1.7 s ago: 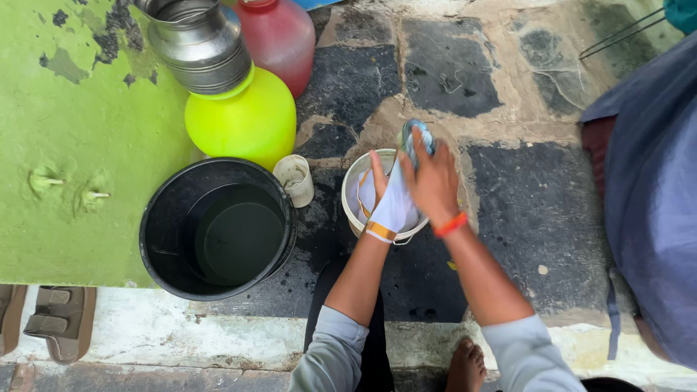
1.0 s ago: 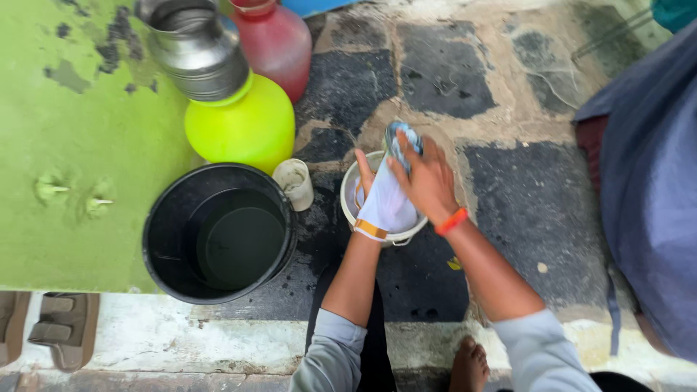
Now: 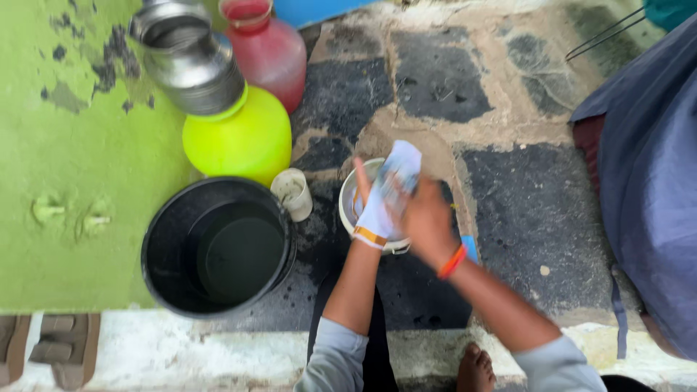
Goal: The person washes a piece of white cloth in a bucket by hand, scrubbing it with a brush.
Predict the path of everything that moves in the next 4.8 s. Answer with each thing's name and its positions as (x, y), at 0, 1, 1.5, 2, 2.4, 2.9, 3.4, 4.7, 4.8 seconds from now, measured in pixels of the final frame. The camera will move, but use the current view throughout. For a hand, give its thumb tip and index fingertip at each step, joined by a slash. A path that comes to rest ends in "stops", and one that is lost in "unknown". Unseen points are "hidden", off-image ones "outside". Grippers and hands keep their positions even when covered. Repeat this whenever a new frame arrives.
white sock with orange band: (383, 199) (377, 196) (380, 195) (390, 203) (394, 182) (396, 202) (391, 204) (387, 194) (394, 203)
scrub brush with green bristles: (396, 189) (390, 177) (384, 198) (413, 156) (396, 201) (411, 179) (418, 160) (401, 200) (425, 162)
left hand: (356, 161)/(400, 164) (350, 160)/(390, 161) (348, 165)/(389, 163) (355, 163)/(402, 160) (361, 167)/(407, 161) (367, 161)/(415, 162) (357, 163)/(409, 158) stops
right hand: (392, 192)/(400, 166) (386, 205)/(386, 173) (386, 195)/(390, 166) (398, 191)/(403, 162) (402, 207)/(410, 176) (409, 191)/(410, 153) (405, 197)/(404, 162) (409, 219)/(396, 179) (418, 206)/(406, 162)

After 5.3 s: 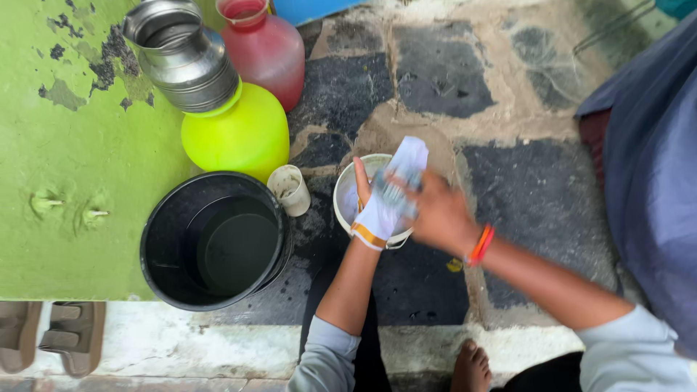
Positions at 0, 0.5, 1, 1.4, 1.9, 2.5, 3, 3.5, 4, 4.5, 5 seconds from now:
white sock with orange band: (387, 196) (389, 199) (384, 196) (385, 197) (392, 195) (393, 197) (392, 177) (384, 196) (400, 204) (389, 204) (408, 207)
scrub brush with green bristles: (395, 194) (413, 169) (403, 189) (402, 192) (421, 160) (424, 151) (395, 197) (398, 174) (413, 160) (393, 182) (417, 138)
left hand: (357, 158)/(404, 160) (364, 155)/(405, 141) (359, 153)/(402, 144) (361, 153)/(408, 144) (359, 151)/(411, 141) (361, 159)/(411, 146) (350, 158)/(404, 144) (353, 161)/(400, 152) (366, 161)/(410, 144) (362, 169)/(403, 150) (372, 171)/(404, 147)
right hand: (405, 213)/(392, 172) (418, 190)/(411, 142) (415, 213)/(399, 167) (413, 214)/(398, 171) (414, 196)/(408, 151) (415, 191)/(407, 148) (408, 213)/(395, 171) (392, 207)/(389, 167) (405, 179)/(415, 141) (392, 202)/(392, 159) (404, 166)/(412, 129)

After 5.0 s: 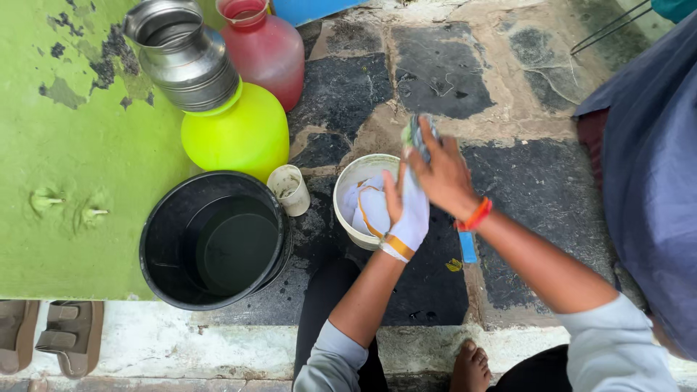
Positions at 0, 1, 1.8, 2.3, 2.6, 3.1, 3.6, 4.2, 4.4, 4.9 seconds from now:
white sock with orange band: (411, 209) (410, 214) (412, 210) (381, 195) (384, 198) (394, 206) (412, 212) (393, 202) (385, 191) (401, 202)
scrub brush with green bristles: (420, 140) (418, 154) (423, 149) (394, 193) (400, 189) (404, 187) (417, 166) (402, 179) (401, 197) (410, 171)
left hand: (375, 172)/(407, 149) (389, 176)/(409, 157) (380, 169)/(413, 152) (358, 163)/(394, 138) (365, 167)/(388, 146) (369, 169)/(388, 144) (380, 171)/(392, 149) (359, 167)/(382, 139) (356, 162)/(382, 136) (371, 166)/(392, 140)
right hand: (407, 168)/(415, 131) (407, 184)/(416, 147) (412, 171)/(425, 136) (396, 207)/(401, 165) (404, 197)/(415, 158) (400, 195)/(410, 160) (408, 175)/(422, 144) (400, 189)/(413, 156) (396, 208)/(405, 168) (406, 183)/(420, 146)

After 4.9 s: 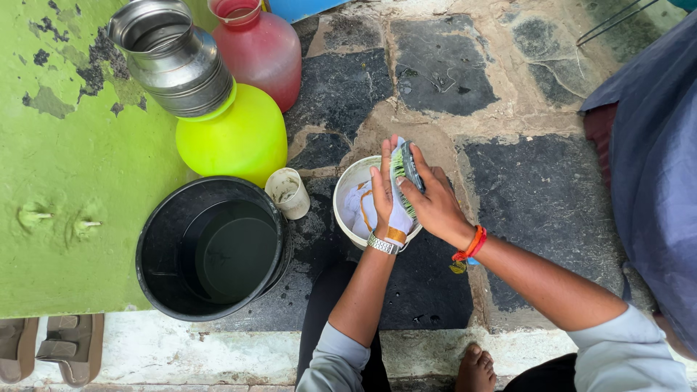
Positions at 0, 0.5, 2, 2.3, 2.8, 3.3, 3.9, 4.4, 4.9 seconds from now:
white sock with orange band: (399, 204) (388, 198) (395, 202) (391, 203) (389, 203) (380, 198) (378, 195) (377, 194) (389, 180)
scrub brush with green bristles: (407, 172) (407, 173) (412, 171) (408, 181) (407, 184) (400, 196) (395, 201) (395, 198) (391, 205)
left hand: (367, 167)/(388, 140) (351, 164)/(381, 135) (365, 160)/(392, 135) (365, 160)/(389, 135) (364, 159)/(388, 135) (354, 157)/(386, 133) (351, 157)/(388, 134) (350, 158)/(390, 135) (350, 164)/(395, 143)
right hand: (403, 184)/(417, 146) (398, 193)/(409, 148) (406, 195)/(410, 149) (403, 202)/(407, 154) (401, 208)/(402, 160) (397, 220)/(390, 176) (394, 219)/(389, 174) (393, 217)/(391, 171) (392, 221)/(388, 178)

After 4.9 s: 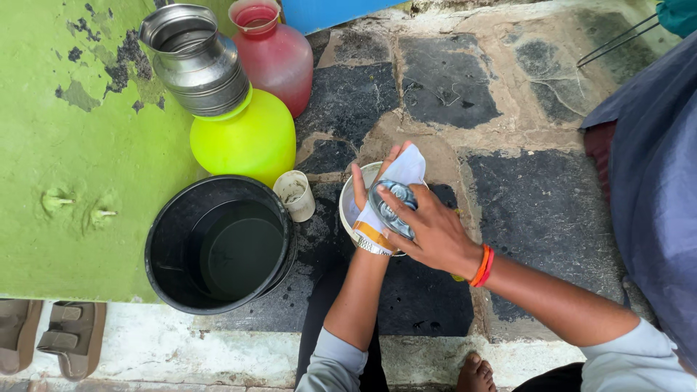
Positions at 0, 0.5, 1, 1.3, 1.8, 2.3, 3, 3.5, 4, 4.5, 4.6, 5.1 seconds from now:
white sock with orange band: (392, 185) (384, 204) (386, 206) (410, 222) (410, 199) (391, 197) (405, 225) (388, 188) (372, 194) (380, 204) stops
scrub brush with green bristles: (394, 208) (395, 200) (402, 202) (416, 182) (412, 167) (418, 184) (413, 201) (389, 242) (379, 256) (410, 174) (396, 186) (405, 175)
left hand: (355, 169)/(399, 150) (365, 170)/(395, 157) (373, 172)/(385, 153) (398, 180)/(411, 167) (388, 176)/(406, 162) (362, 175)/(382, 161) (375, 176)/(386, 168) (380, 183)/(391, 178) (363, 177)/(379, 168) (363, 178)/(383, 168) (362, 178)/(383, 167) (380, 166)/(398, 159)
right hand: (395, 223)/(392, 182) (392, 218)/(396, 175) (399, 206)/(407, 173) (410, 181)/(419, 158) (408, 177)/(420, 149) (421, 182)/(413, 160) (418, 201)/(406, 199) (397, 252)/(377, 219) (388, 275)/(369, 237) (408, 189)/(412, 145) (396, 201)/(398, 158) (397, 193)/(404, 153)

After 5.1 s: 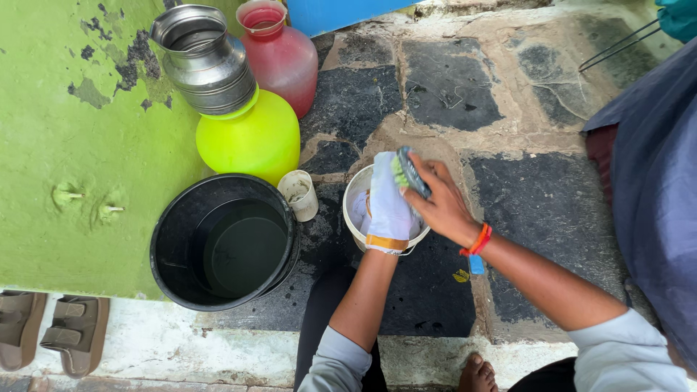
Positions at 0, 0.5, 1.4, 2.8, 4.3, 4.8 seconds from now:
white sock with orange band: (389, 204) (410, 217) (399, 209) (387, 206) (383, 196) (395, 197)
scrub brush with green bristles: (411, 174) (415, 162) (404, 175) (394, 191) (414, 173) (429, 162)
left hand: (384, 165)/(403, 158) (402, 179)/(416, 167) (398, 177)/(413, 166) (387, 182)/(404, 173) (379, 176)/(391, 162) (407, 169)/(405, 159)
right hand: (402, 192)/(410, 152) (405, 185)/(415, 148) (402, 192)/(411, 150) (390, 211)/(395, 171) (406, 185)/(417, 150) (420, 167)/(434, 132)

